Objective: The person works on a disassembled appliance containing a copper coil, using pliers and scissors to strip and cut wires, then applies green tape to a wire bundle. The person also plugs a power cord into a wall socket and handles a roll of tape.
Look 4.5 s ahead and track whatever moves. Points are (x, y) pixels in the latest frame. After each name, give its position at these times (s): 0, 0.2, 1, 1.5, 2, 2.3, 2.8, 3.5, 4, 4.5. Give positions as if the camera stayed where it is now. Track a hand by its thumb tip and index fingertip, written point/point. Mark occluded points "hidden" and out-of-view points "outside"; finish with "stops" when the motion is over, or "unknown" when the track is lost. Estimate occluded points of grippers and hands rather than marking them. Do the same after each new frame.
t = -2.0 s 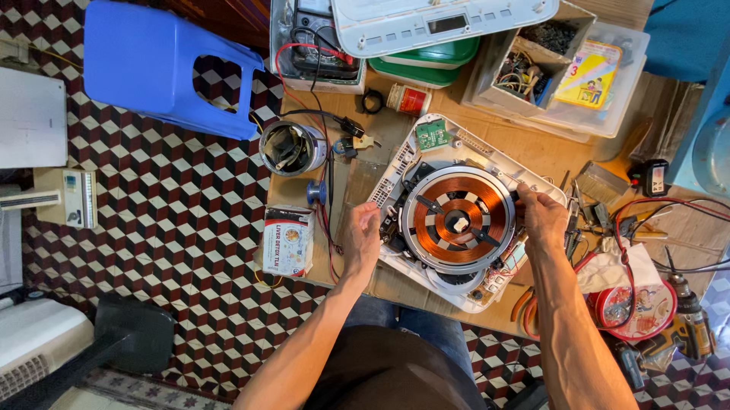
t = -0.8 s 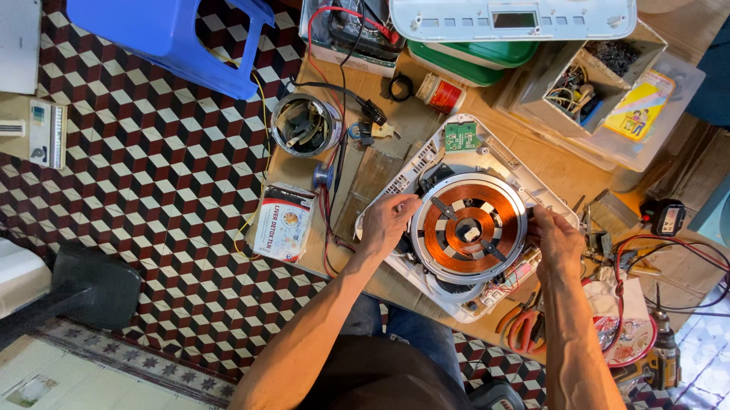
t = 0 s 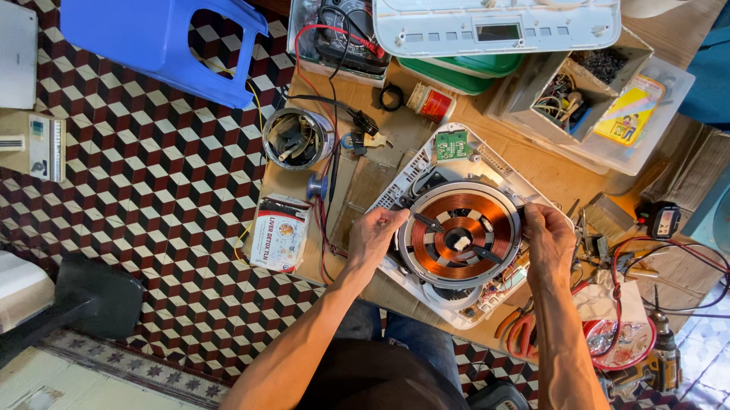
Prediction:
round copper induction coil: (459, 236) (457, 235) (464, 233) (470, 231) (472, 229) (471, 226) (486, 236) (502, 249) stops
thin red and white wire bundle: (500, 281) (500, 281) (500, 281) (500, 281) (500, 281) (500, 281) (500, 281) (514, 272) (511, 266) (513, 263)
left hand: (405, 214)/(401, 222) (405, 213)/(398, 222) (411, 211)/(407, 201) (531, 212)/(531, 192) (534, 207)/(523, 193) (533, 207)/(521, 193) (543, 218)/(543, 195) (531, 285)/(538, 277) (520, 271)/(534, 255) (526, 270)/(540, 257)
right hand: (531, 209)/(525, 211) (527, 203)/(522, 206) (554, 232)/(550, 225) (528, 312)/(523, 303) (553, 320)/(543, 311) (547, 325)/(537, 317) (536, 331)/(529, 322) (528, 296)/(538, 296) (537, 295)/(534, 292) (542, 288)/(548, 284)

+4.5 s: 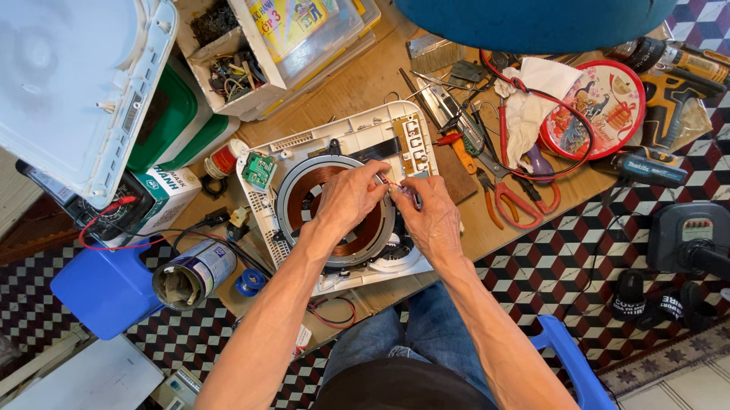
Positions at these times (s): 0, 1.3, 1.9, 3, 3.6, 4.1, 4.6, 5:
thin red and white wire bundle: (394, 186) (402, 196) (406, 198) (406, 198) (399, 194) stops
left hand: (386, 190)/(385, 169) (394, 194)/(395, 186) (402, 202)/(399, 198) (398, 200)/(397, 200) (402, 209)/(403, 203) (394, 209)/(395, 204) stops
right hand: (395, 196)/(403, 184) (412, 200)/(416, 196) (408, 204)/(415, 198) (409, 206)/(414, 202) (406, 209)/(409, 202) stops

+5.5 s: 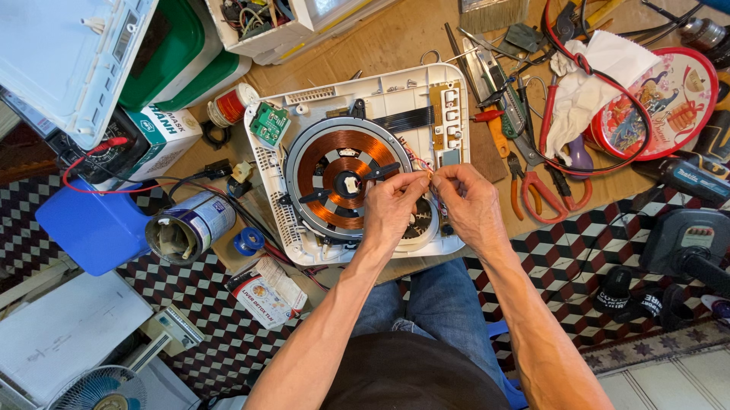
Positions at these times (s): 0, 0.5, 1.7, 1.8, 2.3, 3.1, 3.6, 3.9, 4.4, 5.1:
right hand: (437, 179)/(439, 180) (437, 180)/(438, 180) (437, 184)/(437, 178) (437, 183)/(436, 178) (438, 182)/(437, 179) (434, 189)/(437, 186) (433, 193)/(440, 194) (435, 196)/(439, 195) (438, 186)/(435, 183) (438, 184)/(438, 185)

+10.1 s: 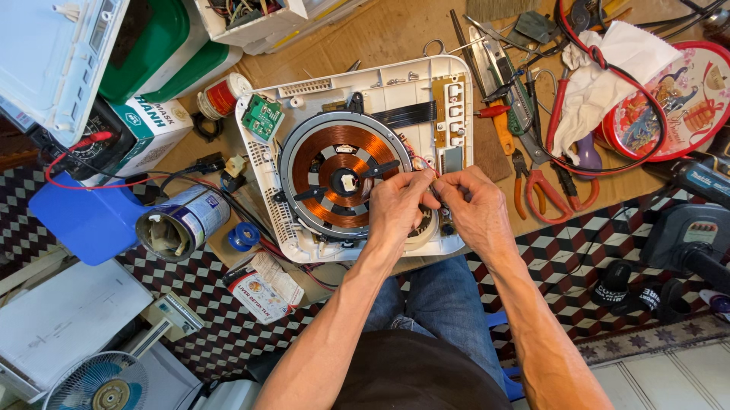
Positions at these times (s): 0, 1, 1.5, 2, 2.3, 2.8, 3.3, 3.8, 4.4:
left hand: (429, 175)/(432, 178) (431, 182)/(434, 180) (409, 187)/(415, 185) (375, 239)/(380, 229) (309, 259)/(316, 251) (454, 268)/(459, 262) (448, 267)/(451, 255) (421, 248)/(432, 237) (422, 236)/(427, 227)
right hand: (439, 184)/(440, 184) (439, 172)/(444, 171) (441, 171)/(445, 170) (454, 162)/(457, 157) (519, 190)/(514, 198) (648, 191)/(634, 185) (617, 217)/(604, 210) (619, 213)/(606, 204) (601, 222)/(593, 219)

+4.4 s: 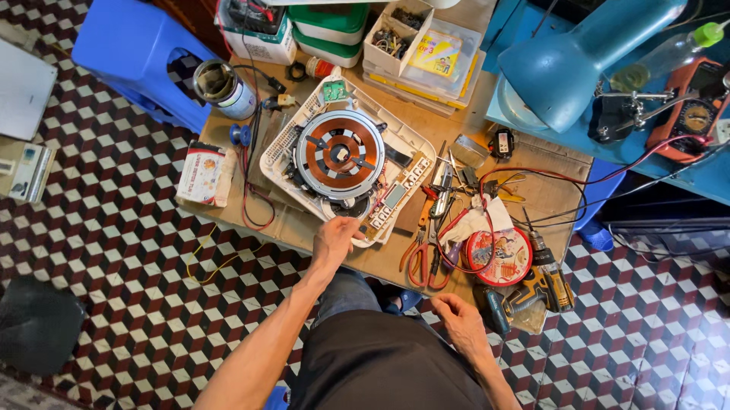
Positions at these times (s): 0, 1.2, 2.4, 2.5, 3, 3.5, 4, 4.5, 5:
left hand: (357, 222)/(359, 224) (453, 209)/(446, 212) (533, 331)/(528, 332) (526, 324)/(517, 325) (592, 267)/(582, 266) (597, 260)/(595, 260) (637, 274)/(636, 260) outside outside/(707, 124)
right hand: (437, 301)/(433, 302) (473, 244)/(478, 240) (586, 369)/(570, 369) (574, 351)/(559, 362) (585, 289)/(586, 295) (640, 295)/(631, 298) (678, 279)/(663, 280) outside (652, 2)/(633, 3)

